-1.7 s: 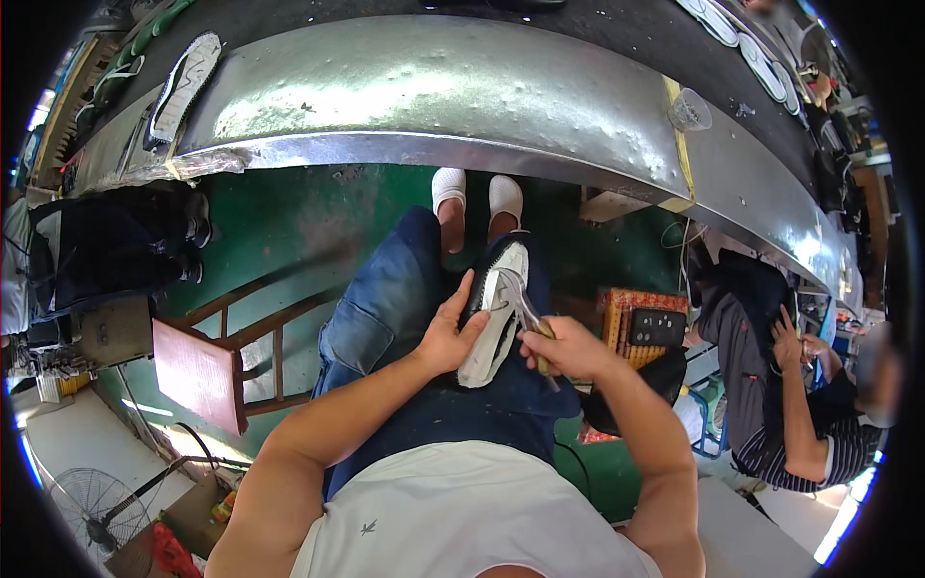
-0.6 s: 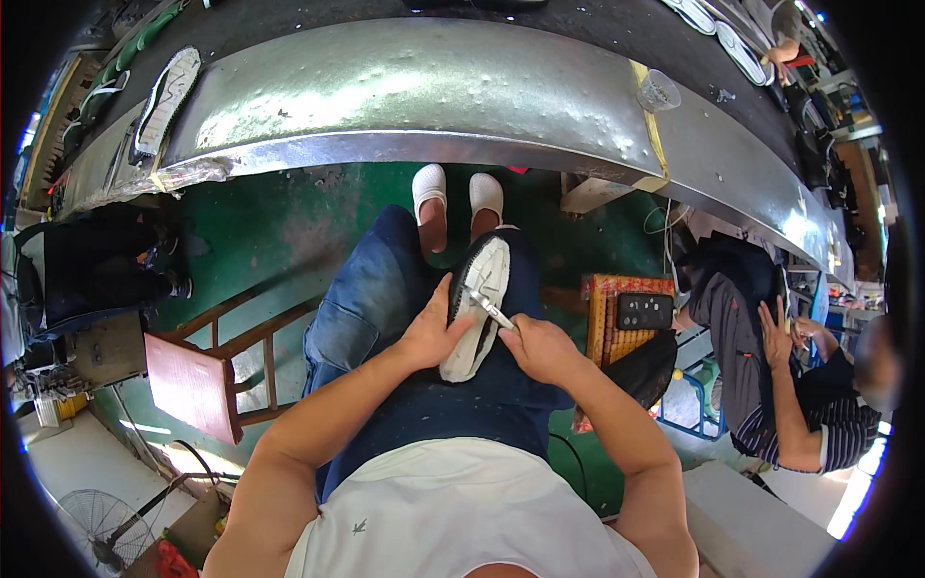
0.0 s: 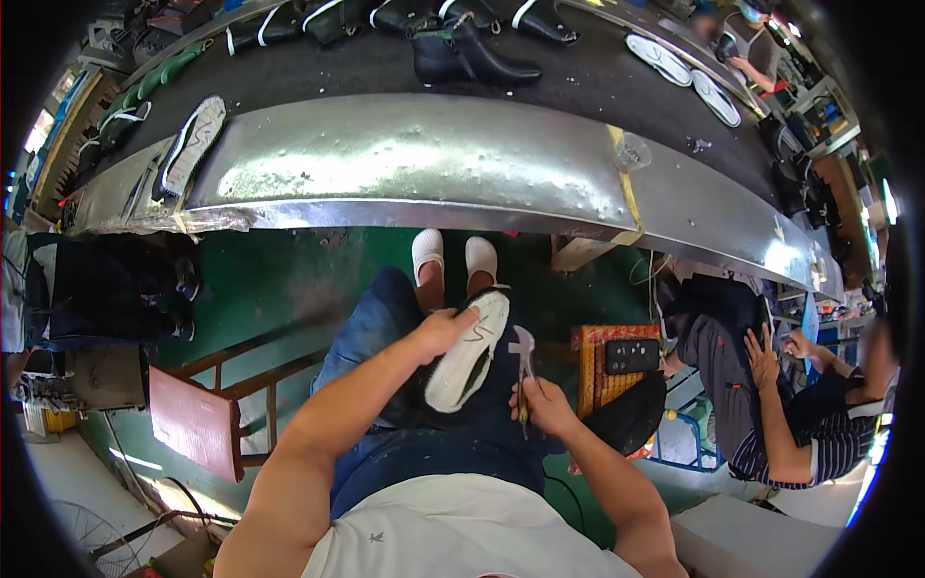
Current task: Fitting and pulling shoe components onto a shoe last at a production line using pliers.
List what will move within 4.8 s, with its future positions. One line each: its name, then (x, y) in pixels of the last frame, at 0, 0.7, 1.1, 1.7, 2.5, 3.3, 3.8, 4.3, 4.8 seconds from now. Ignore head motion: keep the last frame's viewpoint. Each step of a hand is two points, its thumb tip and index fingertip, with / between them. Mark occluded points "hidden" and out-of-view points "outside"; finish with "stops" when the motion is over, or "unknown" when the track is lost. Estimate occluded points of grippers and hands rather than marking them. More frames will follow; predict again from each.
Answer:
metal lasting pliers: (523, 373) (522, 318) (556, 335) (470, 306) (481, 235) (540, 353) (492, 450) (483, 459) (483, 459)
black ankle boot on a last with rope loop: (465, 351) (465, 363) (449, 353) (408, 203) (339, 184) (357, 187) (351, 268) (372, 326) (397, 339)
left hand: (478, 311)/(471, 324) (469, 383)/(434, 346) (447, 383)/(435, 318) (355, 118)/(331, 101) (369, 105)/(334, 102) (385, 108)/(349, 98) (321, 181)/(338, 192) (333, 250)/(353, 254) (369, 277)/(391, 288)
right hand: (523, 383)/(514, 395) (514, 321)/(510, 327) (552, 357)/(546, 356) (440, 266)/(438, 249) (446, 267)/(448, 254) (517, 390)/(507, 376) (478, 429)/(476, 395) (445, 403)/(430, 417) (489, 365)/(494, 338)

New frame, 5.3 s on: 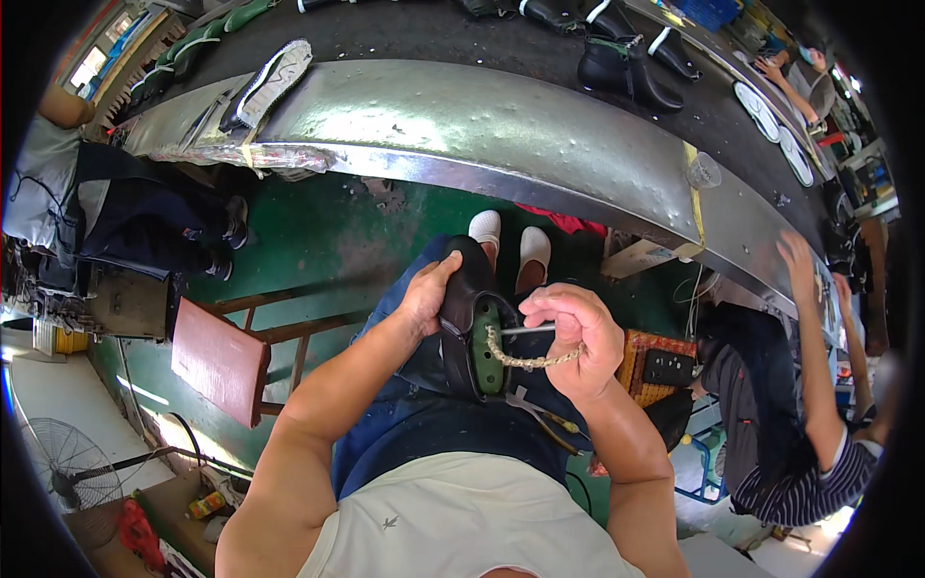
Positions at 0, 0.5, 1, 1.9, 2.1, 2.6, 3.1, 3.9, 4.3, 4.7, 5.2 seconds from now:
metal lasting pliers: (541, 416) (541, 416) (541, 416) (541, 416) (541, 416) (541, 402) (547, 316) (629, 305) (554, 336) (560, 371) (562, 365)
black ankle boot on a last with rope loop: (471, 318) (479, 331) (480, 350) (483, 350) (476, 332) (476, 318) (485, 325) (571, 325) (510, 351) (509, 354) (527, 352)
left hand: (457, 252)/(465, 264) (467, 262)/(474, 274) (466, 284)/(470, 294) (465, 289)/(467, 297) (453, 270)/(454, 282) (449, 258)/(459, 269) (454, 266)/(453, 278) (531, 384)/(533, 311) (506, 334)/(484, 342) (498, 360)/(503, 348) (514, 399)/(488, 336)
right hand: (550, 308)/(541, 298) (509, 338)/(499, 318) (524, 344)/(508, 318) (519, 382)/(539, 307) (563, 390)/(578, 355) (555, 431)/(562, 413) (552, 351)/(566, 324) (632, 312)/(591, 324) (525, 357)/(543, 351) (554, 411)/(556, 403) (578, 398)/(586, 378)

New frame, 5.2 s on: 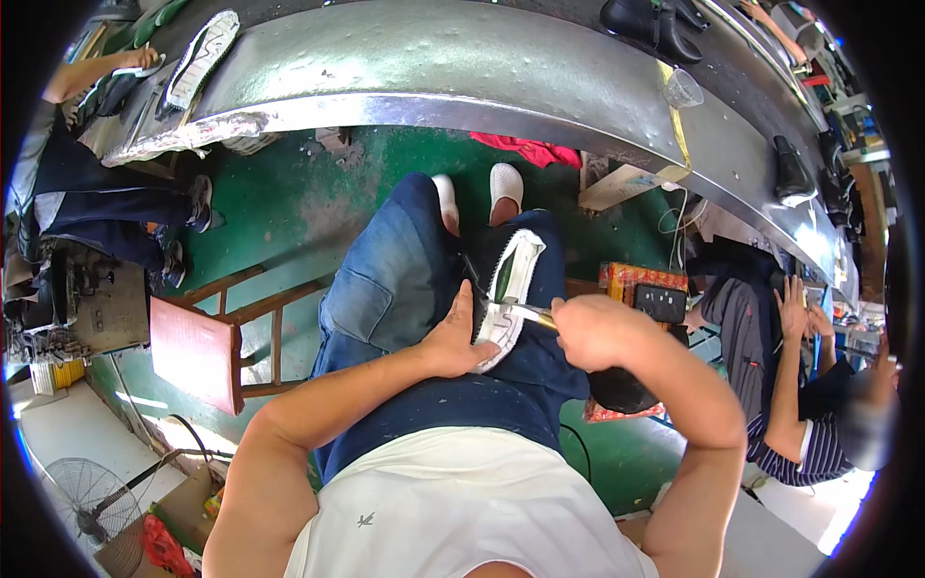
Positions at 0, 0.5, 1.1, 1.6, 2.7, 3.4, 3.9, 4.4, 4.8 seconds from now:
metal lasting pliers: (532, 314) (481, 308) (529, 268) (557, 267) (782, 153) (727, 19) outside outside hidden
black ankle boot on a last with rope loop: (502, 296) (491, 265) (495, 264) (494, 272) (487, 234) outside outside stops
black ankle boot on a last with white insole: (689, 14) (689, 14) (689, 14) (689, 14) (689, 14) (689, 14) (694, 4) outside (498, 150)
left hand: (493, 350)/(458, 283) (458, 267)/(456, 263) (486, 291)/(483, 255) (490, 296)/(503, 261) (424, 286)/(430, 223) (539, 19)/outside (533, 25)/(542, 6) (526, 2)/outside (238, 49)/(380, 12)
right hand: (563, 344)/(569, 320) (507, 350)/(518, 336) (548, 283)/(547, 269) (564, 305)/(566, 304) (707, 220)/(697, 215) (729, 57)/(737, 54) (714, 31)/(720, 34) outside/(743, 5) (695, 100)/(688, 72)

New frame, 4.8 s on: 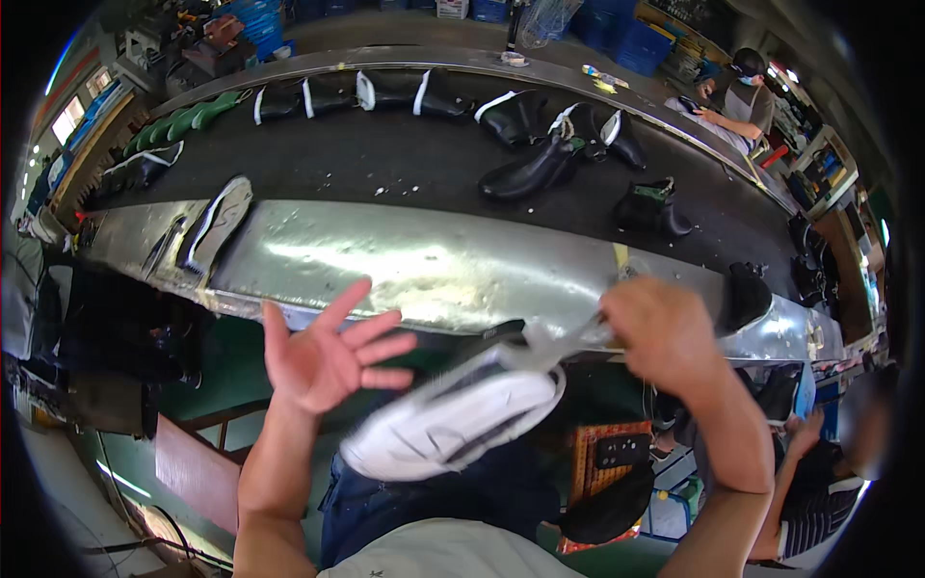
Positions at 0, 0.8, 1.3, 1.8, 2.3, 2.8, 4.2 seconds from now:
metal lasting pliers: (575, 338) (522, 463) (488, 399) (418, 423) (426, 460) (428, 446) (484, 478)
black ankle boot on a last with white insole: (455, 412) (448, 485) (374, 465) (385, 462) (392, 461) (395, 464) (444, 464)
left hand: (262, 301)/(370, 284) (477, 499)/(500, 424) (368, 430)/(375, 404) (370, 438)/(370, 407) (381, 436)/(379, 403) (384, 436)/(384, 411) (415, 480)/(419, 439)
right hand: (620, 330)/(613, 314) (557, 458)/(547, 435) (467, 443)/(483, 429) (420, 457)/(427, 446) (428, 485)/(422, 479) (434, 468)/(436, 456) (467, 490)/(470, 474)

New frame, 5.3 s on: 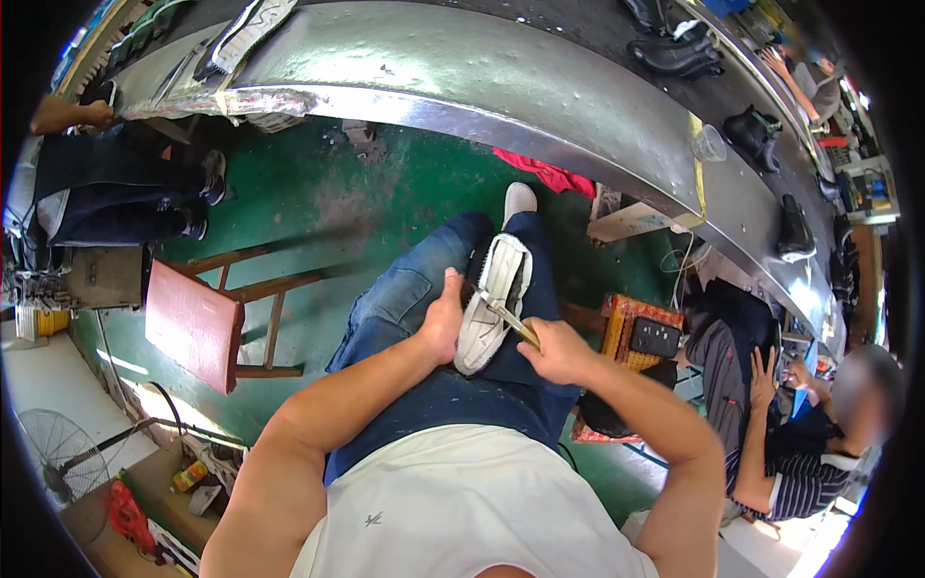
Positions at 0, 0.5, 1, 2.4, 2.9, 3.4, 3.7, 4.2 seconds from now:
metal lasting pliers: (510, 319) (527, 297) (550, 274) (572, 331) (542, 337) (545, 313) (536, 317) (552, 323)
black ankle boot on a last with white insole: (491, 301) (499, 298) (495, 296) (508, 286) (509, 297) (516, 300) (511, 289) (519, 294)
left hand: (454, 272)/(483, 280) (477, 280)/(473, 269) (490, 299)/(496, 265) (535, 266)/(545, 199) (483, 270)/(493, 270) (491, 291)/(492, 274) (501, 300)/(489, 261) (518, 309)/(509, 250)
right hand: (519, 351)/(525, 337) (541, 331)/(548, 303) (551, 301)/(558, 310) (561, 355)/(553, 352) (554, 366)/(554, 341) (572, 348)/(589, 343) (556, 325)/(555, 312) (562, 349)/(557, 326)

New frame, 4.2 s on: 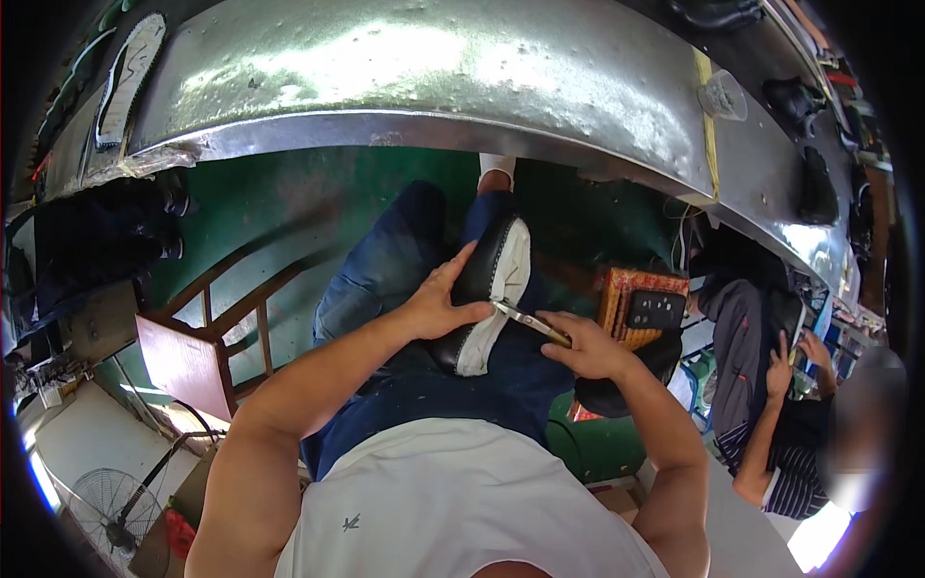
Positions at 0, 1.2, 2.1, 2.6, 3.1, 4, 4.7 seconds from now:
metal lasting pliers: (530, 322) (510, 306) (505, 284) (492, 347) (510, 357) (592, 285) outside
black ankle boot on a last with white insole: (488, 295) (480, 294) (482, 299) (480, 307) (489, 307) (466, 288) outside
left hand: (488, 315)/(473, 241) (470, 290)/(484, 248) (486, 296)/(454, 239) (493, 303)/(473, 238) (474, 335)/(451, 265) (478, 250)/(450, 230) outside
right hand: (543, 353)/(537, 324) (506, 324)/(502, 332) (518, 309)/(531, 310) (517, 371)/(522, 343) (524, 376)/(531, 363) (590, 327)/(588, 318) (593, 8)/(571, 23)

